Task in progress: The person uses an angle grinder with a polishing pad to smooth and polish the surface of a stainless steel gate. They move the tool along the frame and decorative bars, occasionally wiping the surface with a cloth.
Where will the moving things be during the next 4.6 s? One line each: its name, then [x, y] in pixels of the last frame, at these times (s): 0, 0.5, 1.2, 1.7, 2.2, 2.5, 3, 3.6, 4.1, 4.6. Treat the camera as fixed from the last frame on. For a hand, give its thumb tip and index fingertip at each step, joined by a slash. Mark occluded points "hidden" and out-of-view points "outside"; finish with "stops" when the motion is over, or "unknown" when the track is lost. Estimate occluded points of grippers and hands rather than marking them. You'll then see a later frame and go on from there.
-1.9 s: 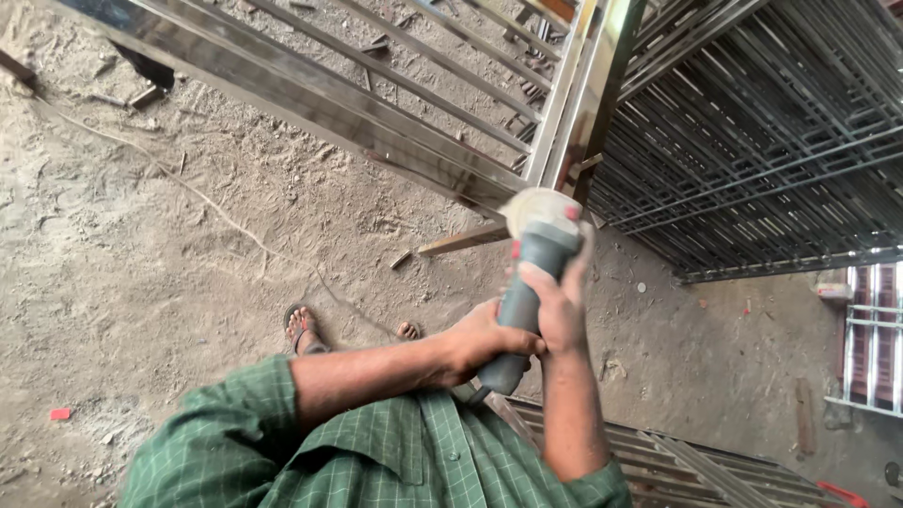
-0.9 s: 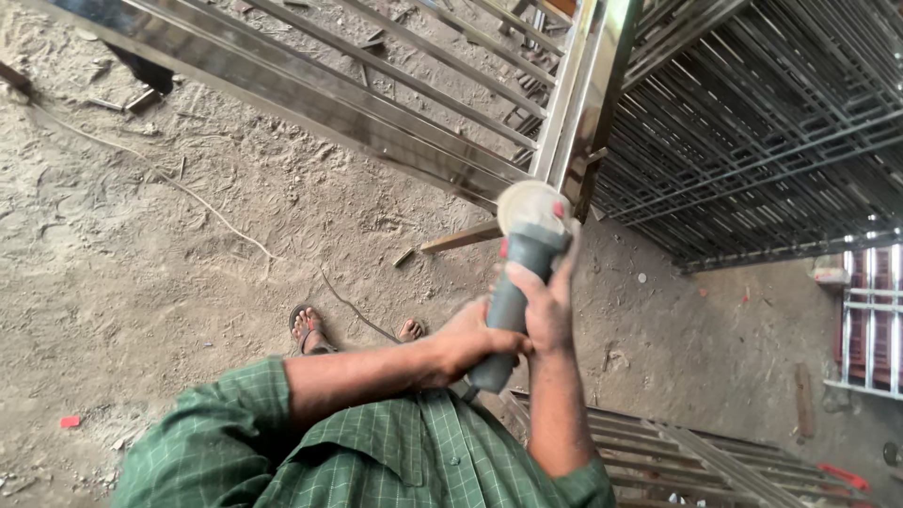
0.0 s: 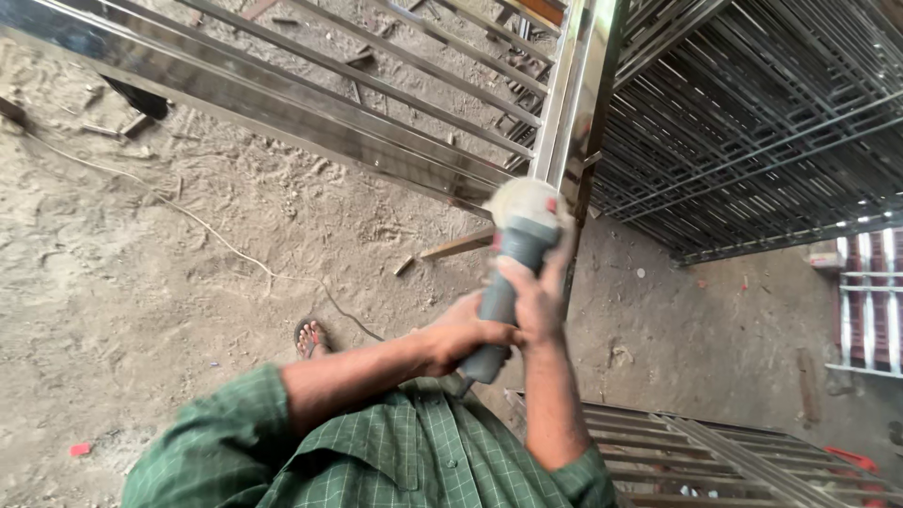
gray-blue corded angle grinder with polishing pad: [514, 268] [515, 283] [561, 299] [596, 244] [582, 280] [609, 155] [564, 254] [543, 267] [472, 259] [263, 231]
left hand: [517, 341]/[516, 314] [510, 359]/[514, 333] [545, 372]/[547, 327] [614, 302]/[607, 272] [621, 340]/[592, 293] [642, 205]/[629, 189] [601, 310]/[580, 284] [569, 327]/[561, 303] [501, 330]/[486, 289] [309, 326]/[267, 281]
right hand: [501, 263]/[563, 203] [502, 282]/[538, 240] [554, 306]/[603, 271] [596, 238]/[636, 188] [584, 296]/[595, 216] [614, 142]/[621, 100] [559, 252]/[575, 186] [537, 256]/[579, 204] [464, 262]/[484, 199] [256, 268]/[251, 245]

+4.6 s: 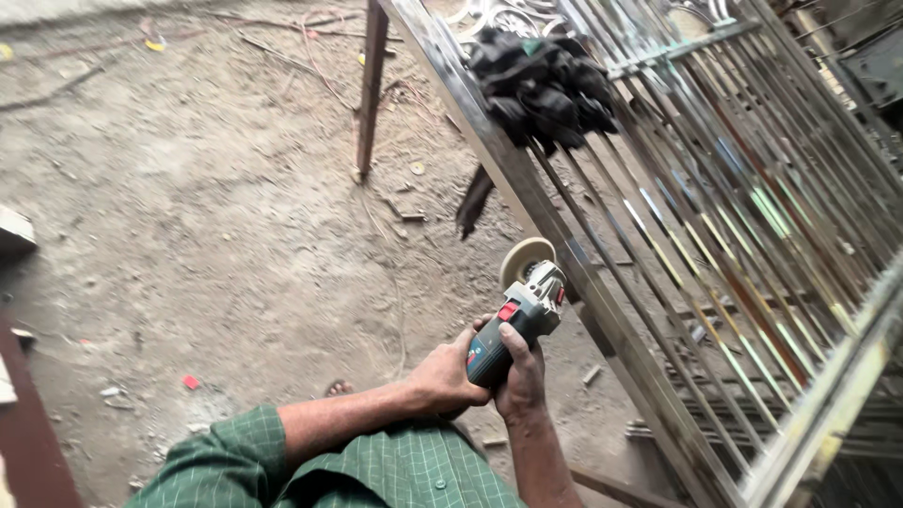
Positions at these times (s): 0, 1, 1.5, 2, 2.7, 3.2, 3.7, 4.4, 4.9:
gray-blue corded angle grinder with polishing pad: [518, 313] [398, 61] outside [431, 3] outside outside outside outside outside
left hand: [488, 393]/[476, 342] [364, 105]/[365, 76] [350, 40]/[366, 11] [376, 27]/outside outside outside outside outside outside
right hand: [505, 330]/[501, 315] [383, 56]/[380, 50] outside outside outside outside outside outside outside

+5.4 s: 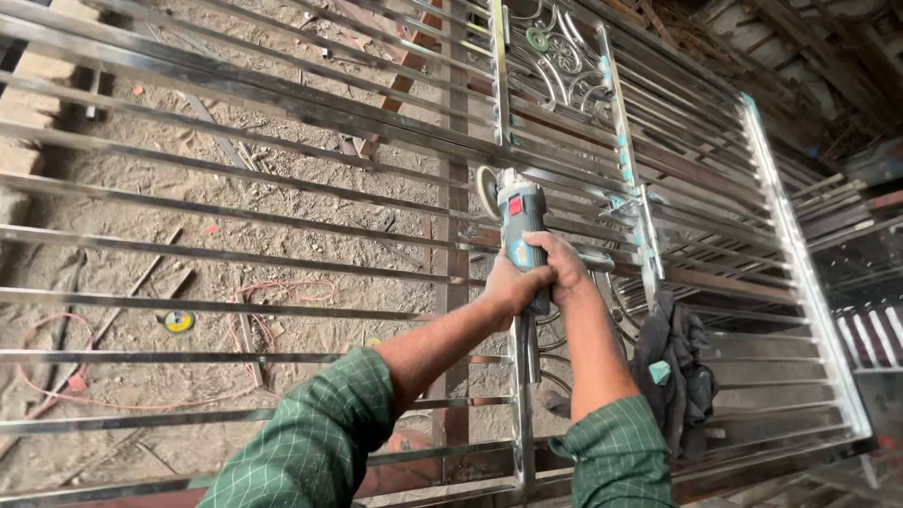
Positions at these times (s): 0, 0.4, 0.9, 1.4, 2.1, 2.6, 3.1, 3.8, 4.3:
gray-blue corded angle grinder with polishing pad: [522, 230] [530, 235] [538, 265] [535, 270] [534, 267] [540, 272] [537, 275] [547, 285] [543, 321]
left hand: [552, 271]/[529, 249] [559, 279]/[513, 250] [567, 321]/[529, 292] [559, 322]/[513, 288] [558, 317]/[536, 298] [558, 321]/[544, 299] [559, 330]/[532, 303] [573, 340]/[526, 306] [567, 378]/[523, 341]
right hand: [530, 235]/[516, 236] [538, 241]/[520, 244] [547, 278]/[531, 279] [542, 282]/[525, 279] [539, 280]/[526, 277] [543, 281]/[537, 274] [544, 290]/[532, 285] [558, 299]/[540, 294] [553, 339]/[537, 336]

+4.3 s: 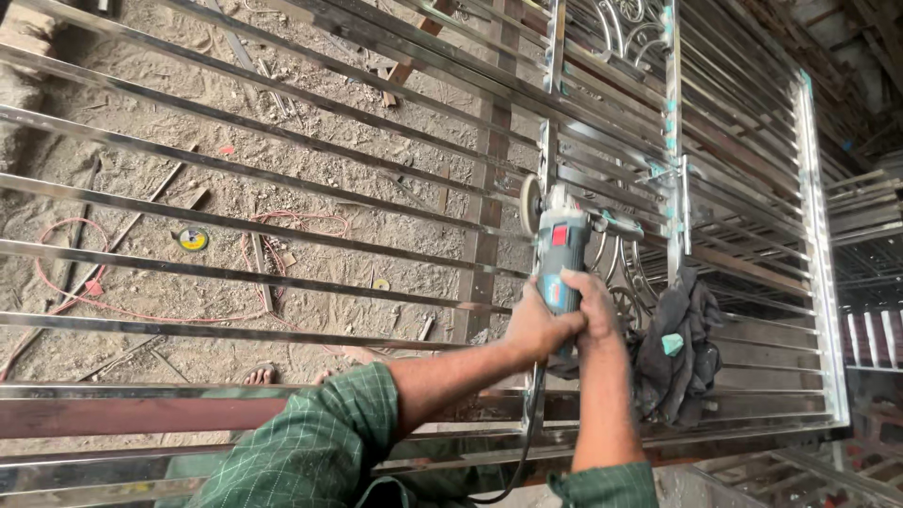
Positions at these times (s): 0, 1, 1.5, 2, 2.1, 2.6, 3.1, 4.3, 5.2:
gray-blue corded angle grinder with polishing pad: [560, 257] [556, 233] [547, 236] [580, 253] [580, 249] [546, 270] [554, 286] [548, 270] [552, 312]
left hand: [584, 315]/[537, 276] [573, 295]/[527, 253] [567, 298]/[530, 263] [586, 325]/[548, 287] [585, 327]/[545, 290] [561, 299]/[564, 306] [569, 314]/[571, 322] [569, 301]/[567, 309] [573, 341]/[569, 345]
right hand: [571, 276]/[552, 271] [563, 250]/[544, 243] [554, 254]/[538, 245] [569, 255]/[564, 248] [569, 254]/[563, 246] [533, 262]/[568, 221] [543, 276]/[575, 236] [540, 260]/[563, 225] [542, 301]/[562, 263]

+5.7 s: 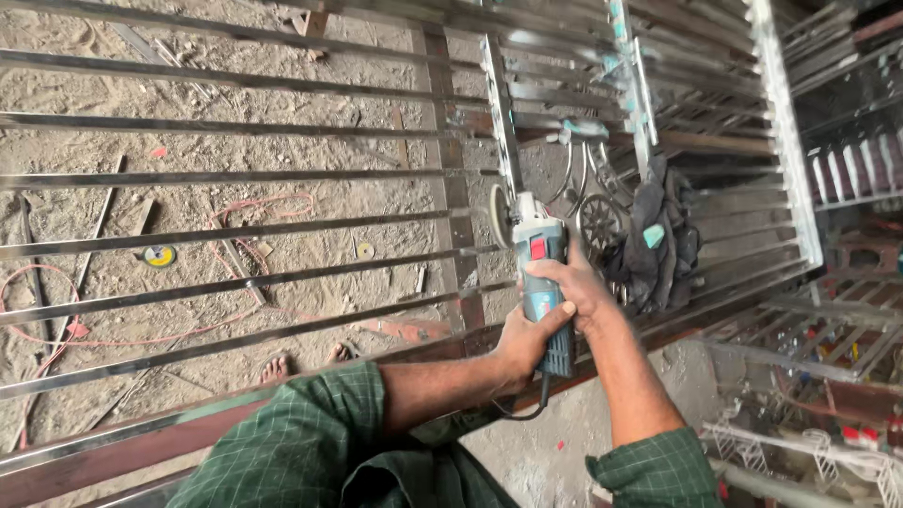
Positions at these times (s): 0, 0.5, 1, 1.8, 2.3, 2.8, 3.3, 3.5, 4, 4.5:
gray-blue corded angle grinder with polishing pad: [542, 274] [537, 266] [530, 262] [533, 300] [531, 285] [527, 243] [531, 246] [530, 231] [531, 224] [524, 234]
left hand: [571, 302]/[566, 302] [560, 294]/[554, 295] [556, 295]/[556, 296] [559, 329]/[559, 329] [554, 313]/[554, 319] [549, 271]/[555, 277] [548, 275]/[548, 273] [550, 267]/[552, 273] [551, 256]/[556, 267] [548, 267]/[549, 274]
right hand: [533, 264]/[549, 219] [527, 256]/[549, 208] [522, 259]/[545, 206] [523, 293]/[545, 238] [521, 276]/[540, 229] [515, 237]/[547, 181] [518, 240]/[551, 187] [519, 226]/[543, 184] [520, 217]/[539, 182] [513, 229]/[527, 193]

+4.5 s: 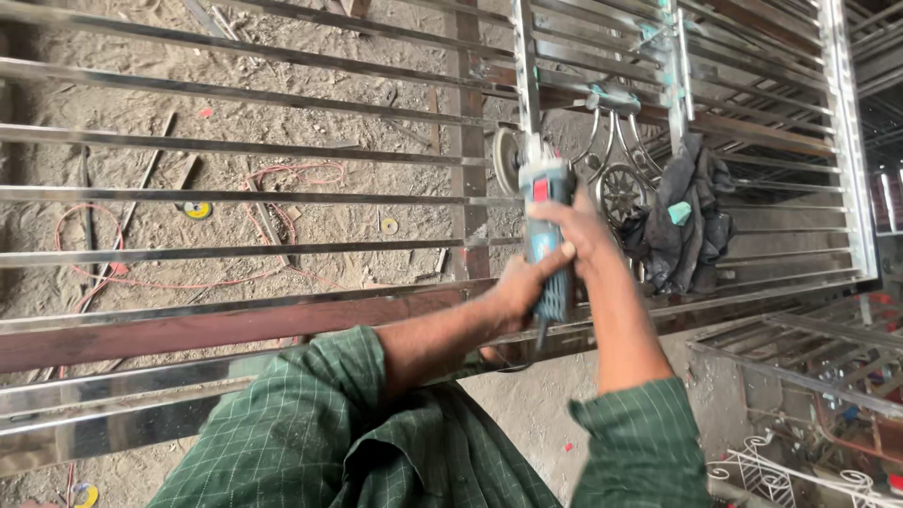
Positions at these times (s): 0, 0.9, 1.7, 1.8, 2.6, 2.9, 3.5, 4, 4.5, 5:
gray-blue corded angle grinder with polishing pad: [546, 217] [556, 275] [547, 265] [547, 263] [537, 246] [545, 296] [551, 310] [541, 287] [538, 270] [540, 273]
left hand: [568, 251]/[570, 260] [578, 309]/[577, 311] [563, 301]/[564, 303] [562, 302]/[562, 304] [556, 278]/[559, 284] [561, 331]/[560, 335] [573, 343]/[572, 347] [566, 322]/[565, 326] [559, 296]/[561, 303] [556, 307]/[558, 313]
right hand: [535, 211]/[552, 177] [545, 261]/[558, 226] [534, 257]/[553, 220] [537, 256]/[559, 222] [525, 237]/[549, 203] [535, 285]/[558, 248] [543, 298]/[569, 257] [533, 278]/[549, 239] [529, 257]/[549, 222] [528, 265]/[550, 228]

